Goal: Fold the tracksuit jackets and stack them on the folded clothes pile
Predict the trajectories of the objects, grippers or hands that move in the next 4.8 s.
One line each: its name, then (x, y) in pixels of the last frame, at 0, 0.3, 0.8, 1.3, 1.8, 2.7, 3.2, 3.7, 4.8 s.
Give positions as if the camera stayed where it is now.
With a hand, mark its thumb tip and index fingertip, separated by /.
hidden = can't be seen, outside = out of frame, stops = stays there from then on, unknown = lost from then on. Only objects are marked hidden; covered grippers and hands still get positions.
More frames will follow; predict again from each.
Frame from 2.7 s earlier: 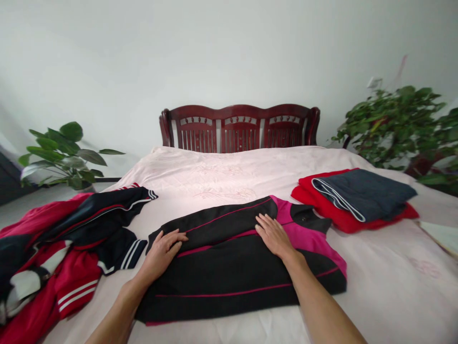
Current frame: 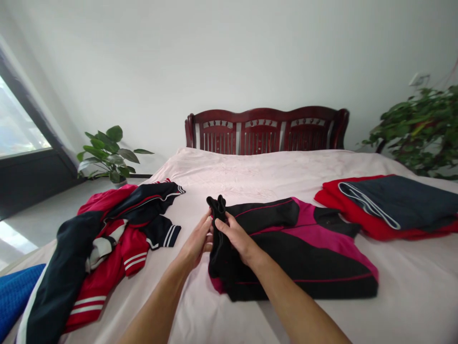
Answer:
black and magenta tracksuit jacket: (290, 250) (299, 249) (298, 243) (301, 249) (303, 245) (253, 257) stops
left hand: (217, 214)/(218, 209) (230, 211)/(238, 211) (278, 269)/(281, 246) (260, 235)/(258, 229) (264, 212)/(259, 215) (222, 217)/(223, 210) (221, 213)/(220, 208) (220, 211)/(219, 210) (233, 324)/(251, 284)
right hand: (215, 220)/(216, 211) (242, 231)/(241, 224) (296, 223)/(295, 219) (313, 226)/(311, 217) (275, 275)/(260, 261) (214, 280)/(209, 255) (222, 293)/(215, 285) (234, 246)/(237, 228) (232, 227)/(236, 214)

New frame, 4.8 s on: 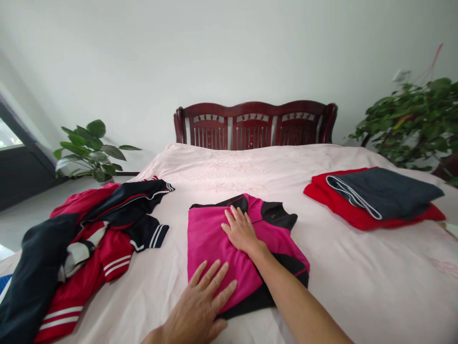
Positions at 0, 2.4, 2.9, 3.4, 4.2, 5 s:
black and magenta tracksuit jacket: (243, 253) (291, 240) (293, 246) (295, 248) (265, 233) (256, 263)
left hand: (222, 322)/(240, 281) (319, 247)/(317, 233) (269, 206)/(266, 199) (267, 203)/(258, 203) unknown

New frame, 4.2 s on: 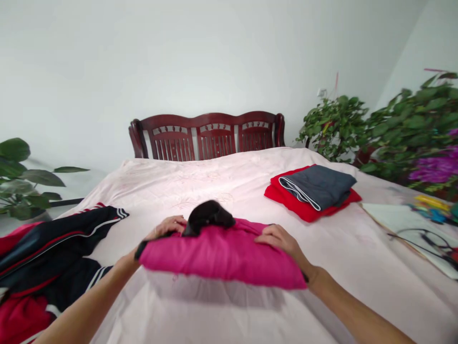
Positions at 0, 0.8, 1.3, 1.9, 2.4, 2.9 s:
black and magenta tracksuit jacket: (222, 250) (214, 288) (215, 290) (217, 288) (222, 264) (228, 264)
right hand: (263, 246)/(257, 240) (240, 260)/(220, 250) (245, 264)/(226, 266) (229, 264)/(225, 243) outside/(232, 326) (244, 266)/(242, 269)

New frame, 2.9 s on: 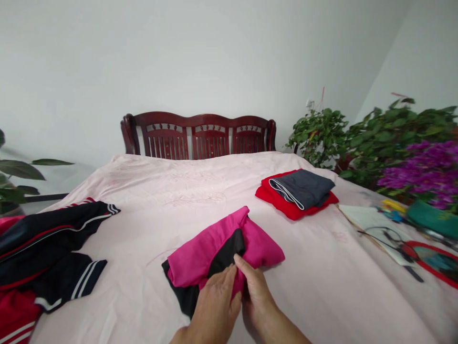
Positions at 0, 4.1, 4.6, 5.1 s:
black and magenta tracksuit jacket: (222, 256) (270, 185) stops
red and navy tracksuit jacket with blue badge: (7, 225) (7, 225) outside (159, 281)
left hand: (236, 294)/(242, 268) outside outside (178, 280)/(188, 257)

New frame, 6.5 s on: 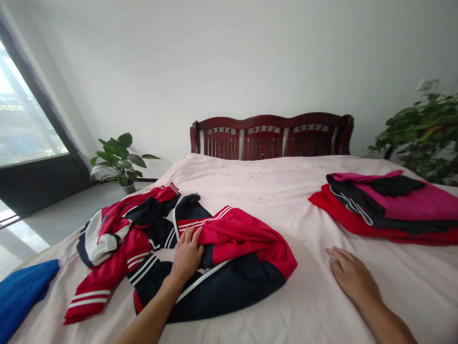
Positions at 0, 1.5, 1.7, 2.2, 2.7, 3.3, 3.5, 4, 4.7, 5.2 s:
red and navy tracksuit jacket with blue badge: (225, 260) (225, 253) (225, 253) (257, 186) (253, 248) (255, 247) (253, 224) (269, 229) (271, 230) (257, 235)
left hand: (199, 243)/(202, 226) (196, 241)/(199, 219) (200, 234)/(198, 227) (189, 183)/(187, 174) (173, 226)/(176, 223) (181, 218)/(179, 215) (183, 195)/(182, 189) (234, 201)/(233, 194) (240, 204)/(238, 204) (173, 241)/(171, 238)
right hand: (333, 258)/(326, 249) (276, 264)/(276, 249) (269, 264)/(268, 246) (325, 181)/(312, 168) (301, 240)/(293, 237) (288, 208)/(288, 204) unknown

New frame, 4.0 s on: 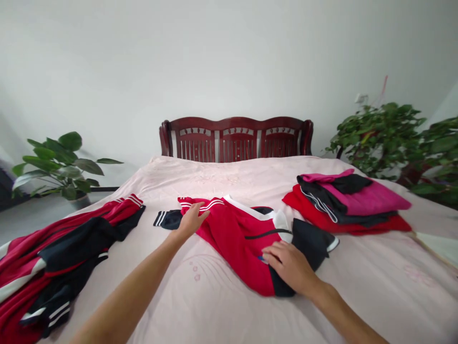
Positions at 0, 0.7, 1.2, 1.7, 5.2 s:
red and navy tracksuit jacket with blue badge: (247, 241) (248, 242) (233, 251) (231, 252) (213, 271)
left hand: (208, 211)/(207, 203) (216, 213)/(214, 214) (125, 278)/(125, 272) (156, 262)/(152, 248) (137, 246)/(133, 237)
right hand: (264, 252)/(263, 253) (254, 285)/(248, 284) (255, 302)/(246, 302) (258, 294)/(250, 294) (288, 226)/(287, 225)

